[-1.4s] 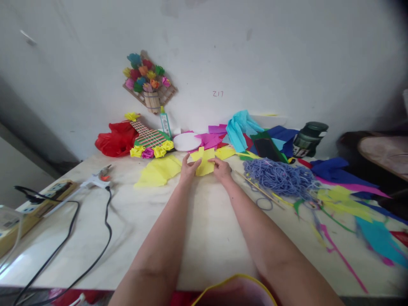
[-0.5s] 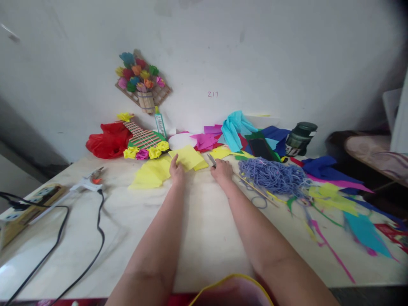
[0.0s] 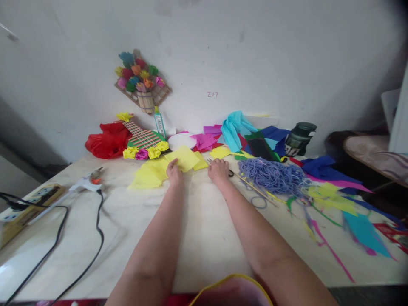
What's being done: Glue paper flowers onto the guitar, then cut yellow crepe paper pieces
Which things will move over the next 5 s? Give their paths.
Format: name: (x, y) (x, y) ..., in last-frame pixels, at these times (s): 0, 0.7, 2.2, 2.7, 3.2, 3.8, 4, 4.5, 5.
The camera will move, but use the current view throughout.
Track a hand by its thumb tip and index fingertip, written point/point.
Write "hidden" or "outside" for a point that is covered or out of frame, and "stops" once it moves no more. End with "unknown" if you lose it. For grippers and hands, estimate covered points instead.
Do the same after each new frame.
long yellow crepe paper strip: (187, 160) (185, 158) (187, 160) (190, 159) (198, 167) (202, 174) stops
left hand: (179, 164)/(177, 159) (177, 166)/(174, 159) (186, 159)/(193, 160) (191, 162)/(193, 166) (198, 164)/(200, 162) (204, 166)/(205, 163) (204, 166)/(203, 164) (200, 166)/(200, 166) (197, 165)/(196, 166)
right hand: (210, 166)/(211, 165) (209, 166)/(205, 162) (201, 166)/(194, 160) (197, 166)/(196, 167) (203, 161)/(202, 160) (206, 161)/(204, 161) (208, 160)/(204, 161) (208, 161)/(206, 163) (215, 158)/(214, 152)

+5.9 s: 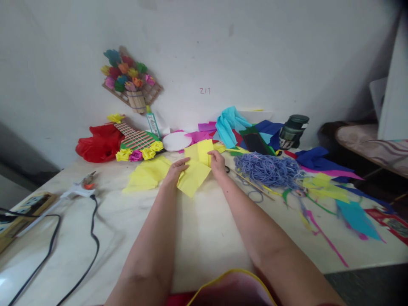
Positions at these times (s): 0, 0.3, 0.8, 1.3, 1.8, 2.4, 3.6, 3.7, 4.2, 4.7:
long yellow crepe paper strip: (194, 170) (193, 169) (194, 170) (194, 166) (191, 170) (190, 174) (196, 160) (197, 160) (194, 166) (190, 169)
small yellow crepe paper piece: (205, 151) (206, 151) (208, 153) (218, 146) (237, 152) stops
right hand: (213, 156)/(208, 154) (207, 155)/(208, 154) (211, 158)/(210, 157) (218, 153)/(215, 157) (230, 149)/(237, 146) (197, 159)/(199, 154) (214, 158)/(213, 151) (216, 158)/(215, 150) (209, 161)/(208, 159) (203, 171)/(205, 166)

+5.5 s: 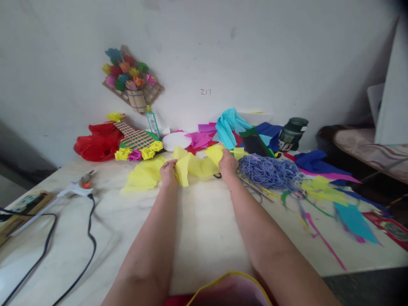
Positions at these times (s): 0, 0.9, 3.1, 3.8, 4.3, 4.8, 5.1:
left hand: (175, 163)/(176, 161) (176, 162)/(176, 161) (184, 165)/(184, 160) (189, 162)/(187, 165) (184, 161)/(184, 164) (186, 164)/(184, 167) (183, 163)/(182, 167)
right hand: (225, 156)/(222, 151) (222, 163)/(221, 162) (198, 160)/(204, 168) (204, 161)/(207, 163) (204, 162)/(210, 165) (203, 159)/(208, 166) (201, 160)/(207, 168)

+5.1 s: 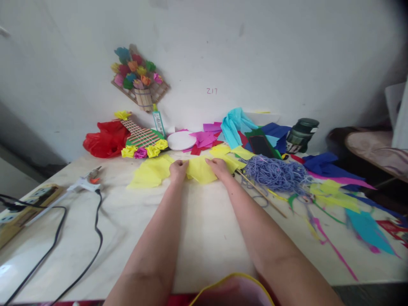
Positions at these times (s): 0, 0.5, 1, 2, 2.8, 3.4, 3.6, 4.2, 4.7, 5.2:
right hand: (206, 159)/(212, 168) (206, 157)/(203, 167) (205, 159)/(202, 168) (210, 164)/(208, 160) (207, 167)/(203, 166) (203, 169)/(201, 168) stops

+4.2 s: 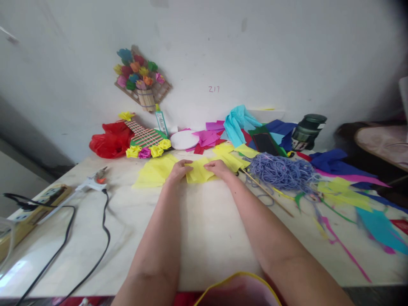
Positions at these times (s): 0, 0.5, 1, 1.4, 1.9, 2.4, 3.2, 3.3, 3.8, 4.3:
left hand: (194, 168)/(193, 162) (189, 171)/(192, 163) (187, 171)/(190, 159) (186, 170)/(187, 157) (185, 170)/(182, 155) (188, 169)/(184, 154) (186, 166)/(181, 156) (187, 163)/(182, 157) (196, 168)/(190, 168) (192, 172)/(191, 169)
right hand: (205, 168)/(204, 167) (205, 169)/(203, 167) (206, 170)/(203, 167) (206, 171)/(203, 168) (206, 171)/(204, 167) (205, 172)/(204, 168) (204, 173)/(204, 169) (204, 173)/(203, 169) (202, 175)/(203, 169) (201, 176)/(203, 170)

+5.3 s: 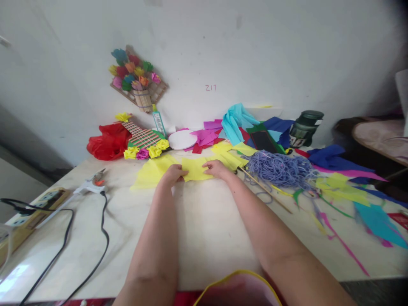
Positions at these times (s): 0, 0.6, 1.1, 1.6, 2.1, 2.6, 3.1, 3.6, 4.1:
left hand: (191, 173)/(189, 169) (191, 173)/(188, 171) (191, 172)/(187, 170) (188, 171)/(186, 170) (188, 172)/(186, 169) (188, 171)/(188, 167) (192, 158)/(189, 156) (196, 169)/(194, 162) (196, 171)/(195, 164)
right hand: (204, 172)/(203, 167) (204, 172)/(204, 166) (201, 168)/(198, 160) (188, 175)/(188, 168) (195, 173)/(195, 165) unknown

